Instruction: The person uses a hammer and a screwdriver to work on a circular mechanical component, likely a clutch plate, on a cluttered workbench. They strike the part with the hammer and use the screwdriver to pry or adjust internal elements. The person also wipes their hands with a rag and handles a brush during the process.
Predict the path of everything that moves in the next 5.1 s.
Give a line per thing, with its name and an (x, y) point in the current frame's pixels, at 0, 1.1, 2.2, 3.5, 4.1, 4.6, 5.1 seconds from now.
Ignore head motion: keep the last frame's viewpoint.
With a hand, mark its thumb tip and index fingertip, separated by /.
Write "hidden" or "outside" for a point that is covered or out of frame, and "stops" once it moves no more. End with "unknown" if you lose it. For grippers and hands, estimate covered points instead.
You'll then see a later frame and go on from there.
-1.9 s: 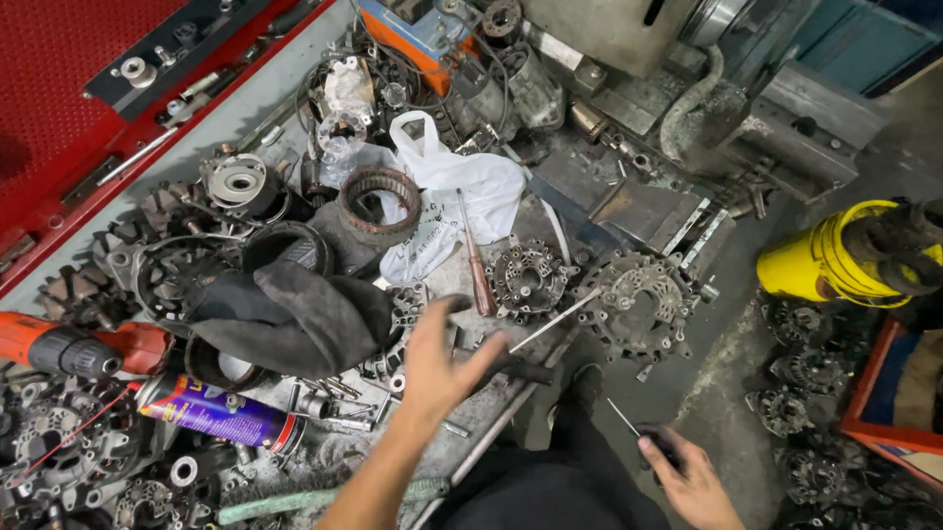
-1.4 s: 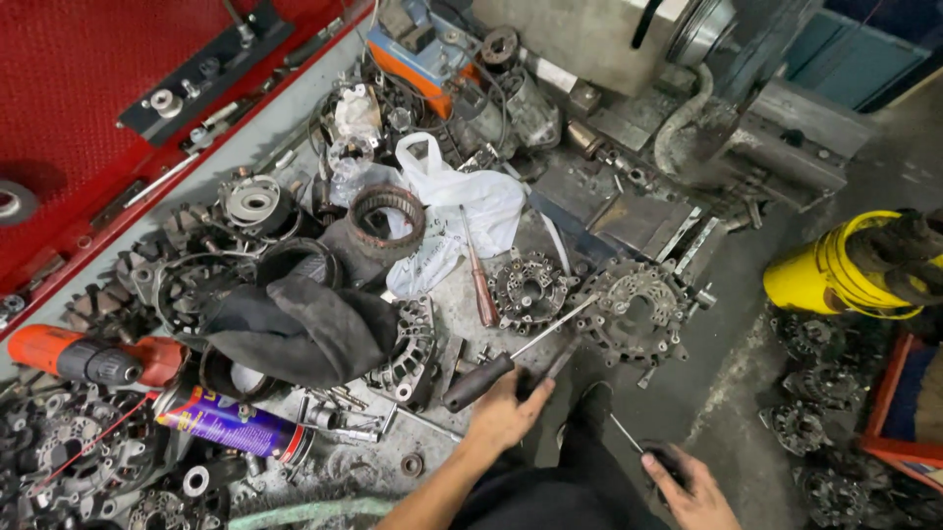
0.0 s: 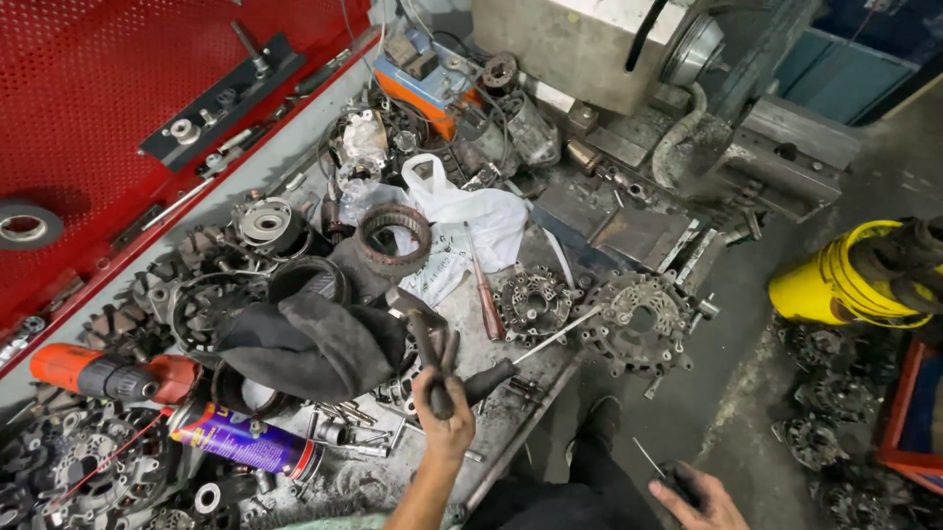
short black-handled screwdriver: (667, 477) (702, 403) (538, 254) (649, 264) (640, 268) (657, 265) (650, 260)
dark metal hammer: (426, 342) (659, 367) (786, 472) (884, 518) (905, 443) (932, 351) (735, 254)
left hand: (458, 385)/(439, 372) (626, 524)/(636, 494) (525, 230)/(555, 226) (673, 262)/(647, 282) (671, 273)/(650, 280) (678, 281)/(658, 283) (669, 282)/(655, 277)
right hand: (653, 485)/(661, 471) (714, 440)/(708, 400) (774, 467)/(753, 460) outside/(868, 525) unknown

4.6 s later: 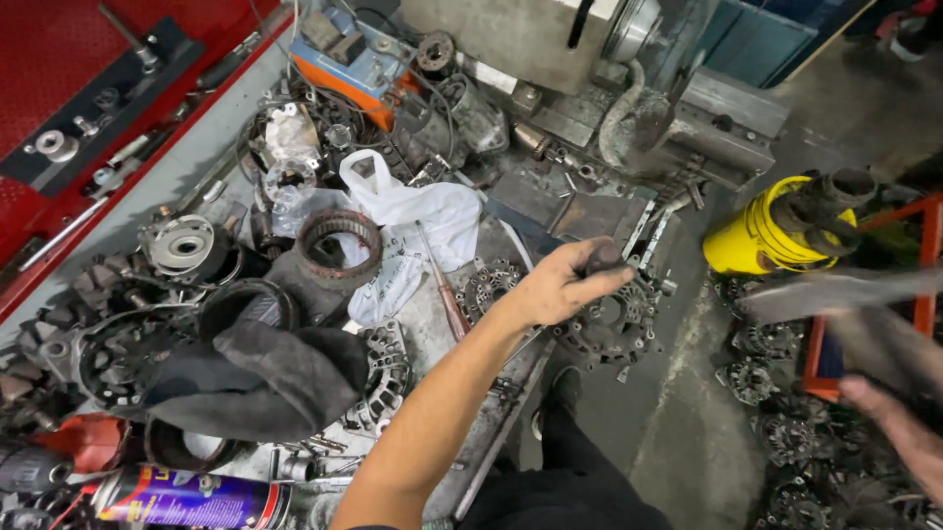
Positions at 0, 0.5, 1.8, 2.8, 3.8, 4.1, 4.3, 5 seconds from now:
long black-handled screwdriver: (522, 344) (522, 344) (522, 344) (522, 344) (522, 344) (503, 363) stops
short black-handled screwdriver: (603, 261) (596, 254) (601, 258) (602, 259) (585, 276) (602, 263) (595, 278) (582, 272)
dark metal hammer: (855, 317) (681, 251) (696, 215) (693, 183) (469, 257) stops
left hand: (625, 276)/(605, 278) (616, 276)/(602, 271) (623, 275)/(626, 248) (620, 282)/(621, 258) (555, 310)/(522, 266) (510, 398)/(487, 380) stops
right hand: (844, 384)/(853, 334) (716, 312)/(706, 241) (699, 283)/(679, 214) (703, 270)/(694, 191) (591, 295)/(590, 255) (596, 281)/(613, 255) (600, 291)/(588, 264) (580, 291)/(601, 271)

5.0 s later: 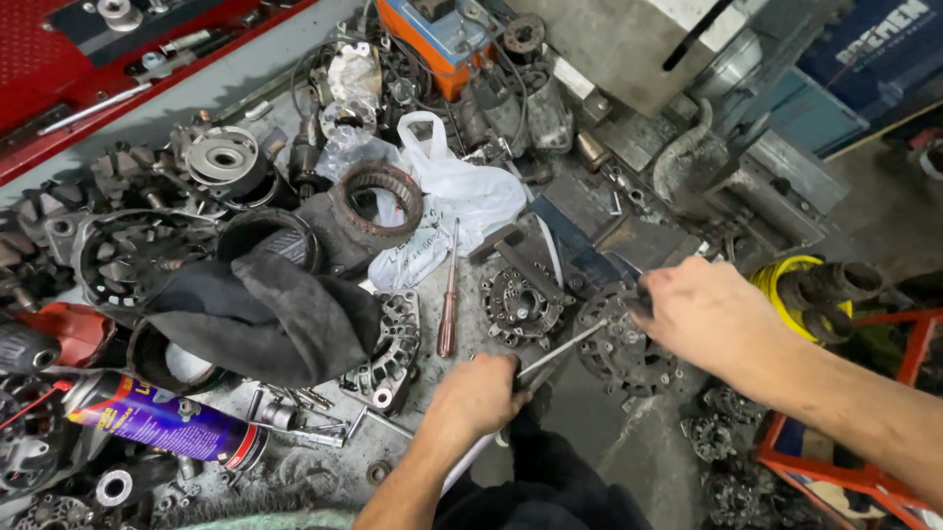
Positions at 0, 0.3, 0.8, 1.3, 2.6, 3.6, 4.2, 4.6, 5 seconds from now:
long black-handled screwdriver: (526, 371) (526, 371) (519, 367) (462, 344) (455, 376) (462, 394) stops
short black-handled screwdriver: (639, 300) (642, 302) (635, 285) hidden hidden hidden (669, 313) stops
left hand: (526, 400)/(508, 385) (527, 400)/(508, 383) (523, 396)/(498, 381) (465, 382)/(445, 363) (463, 398)/(442, 381) (574, 318)/(615, 315) (583, 318)/(615, 319) (590, 319)/(615, 319) (586, 321)/(597, 325)
right hand: (634, 319)/(659, 304) (645, 319)/(645, 291) (658, 319)/(642, 307) (664, 306)/(665, 301) (668, 319)/(663, 314) (668, 335)/(679, 329) (668, 331)/(689, 316) (687, 328)/(692, 317) (667, 324)/(691, 301)

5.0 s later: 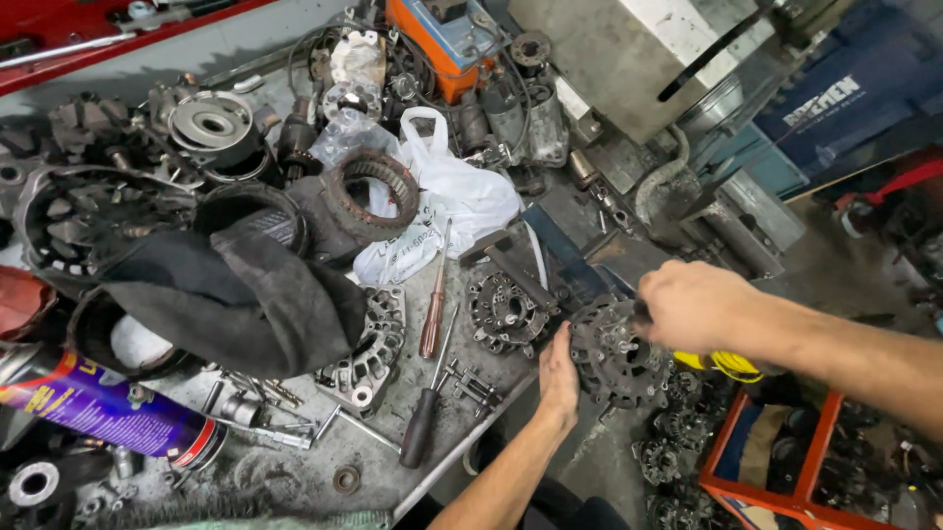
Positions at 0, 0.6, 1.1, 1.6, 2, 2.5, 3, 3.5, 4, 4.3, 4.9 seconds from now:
short black-handled screwdriver: (641, 314) hidden hidden hidden hidden (602, 287) (611, 276) (654, 298) (638, 340) (635, 342) (634, 332)
left hand: (561, 326)/(569, 332) (567, 312)/(601, 313) (572, 321)/(609, 322) (567, 319)/(599, 319) (567, 316)/(597, 316) (568, 316)/(591, 316) (565, 318)/(590, 321) (560, 318)/(588, 321) (552, 314)/(583, 320) (550, 312)/(577, 318) (548, 315)/(589, 317)
right hand: (641, 331)/(663, 311) (659, 339)/(658, 333) (648, 332)/(665, 312) (646, 353)/(659, 335) (647, 326)/(650, 324) (606, 303)/(610, 288) (622, 245)/(617, 280) (681, 264)/(659, 291) (680, 363)/(633, 328) (642, 356)/(640, 324) (639, 354)/(638, 325)

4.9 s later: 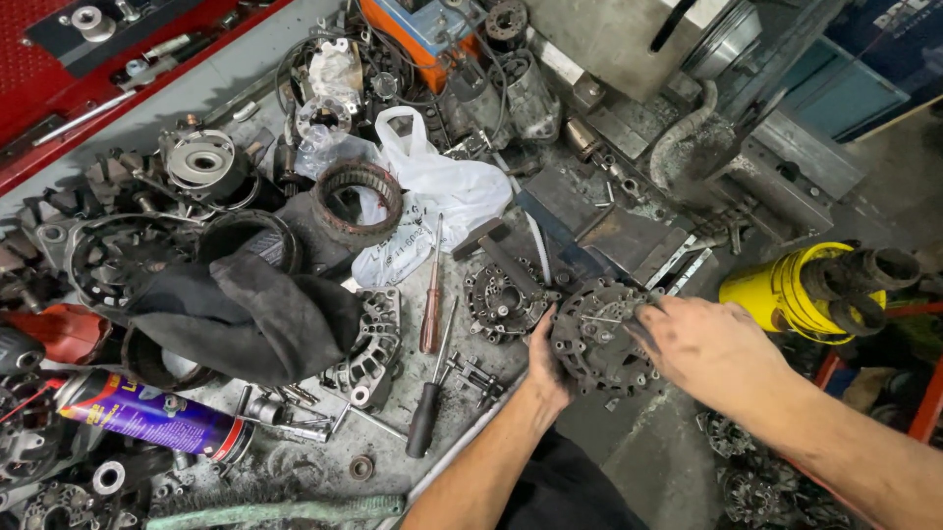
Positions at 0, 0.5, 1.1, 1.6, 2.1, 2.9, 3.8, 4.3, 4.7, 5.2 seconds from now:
short black-handled screwdriver: (635, 324) (636, 317) (635, 314) (635, 307) (667, 293) (728, 306) (728, 349) (732, 339) (711, 327) (741, 361)
right hand: (639, 348)/(641, 316) (631, 303)/(635, 303) (680, 327)/(628, 302) (667, 318)/(630, 306) (668, 301)/(657, 283) (730, 315)/(728, 290) (736, 357)/(742, 340) (751, 363)/(737, 334) (729, 342)/(722, 309) (748, 374)/(765, 349)

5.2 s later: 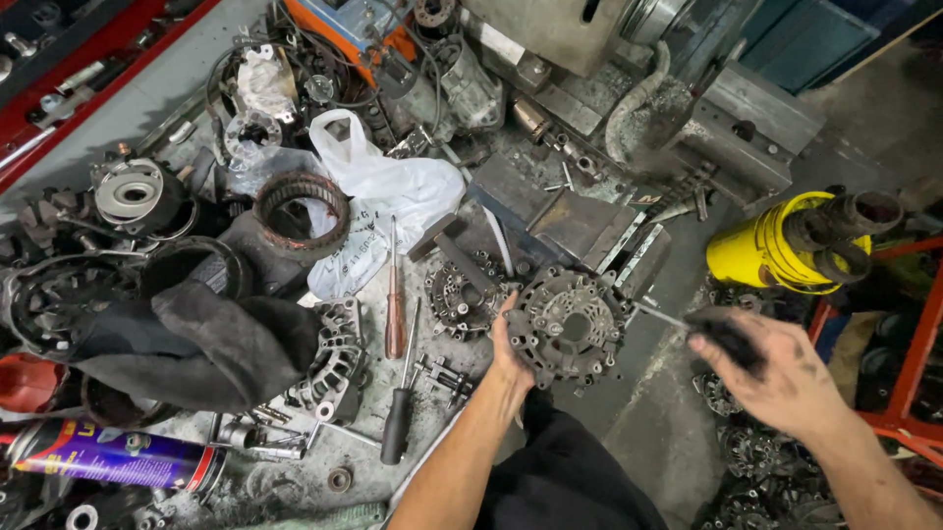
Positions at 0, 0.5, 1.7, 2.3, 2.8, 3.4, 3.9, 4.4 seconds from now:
short black-handled screwdriver: (698, 330) (391, 348) stops
stator ring with copper windings: hidden hidden hidden hidden (536, 374) (495, 438) (444, 454) (429, 446)
small black alternator part: hidden hidden hidden hidden hidden (659, 413) (527, 476) (494, 515)
left hand: (513, 294)/(553, 293) (515, 296)/(550, 293) (499, 306)/(542, 302) (503, 307)/(539, 303) (484, 341)/(526, 326) (431, 411)/(483, 394) (367, 489)/(411, 441) (353, 501)/(392, 452)
right hand: (695, 346)/(710, 318) (464, 426)/(483, 350) (623, 320)/(592, 319) (601, 323)/(572, 317) (641, 332)/(571, 326) (698, 373)/(644, 358) (513, 490)/(515, 456) (471, 519)/(471, 501)

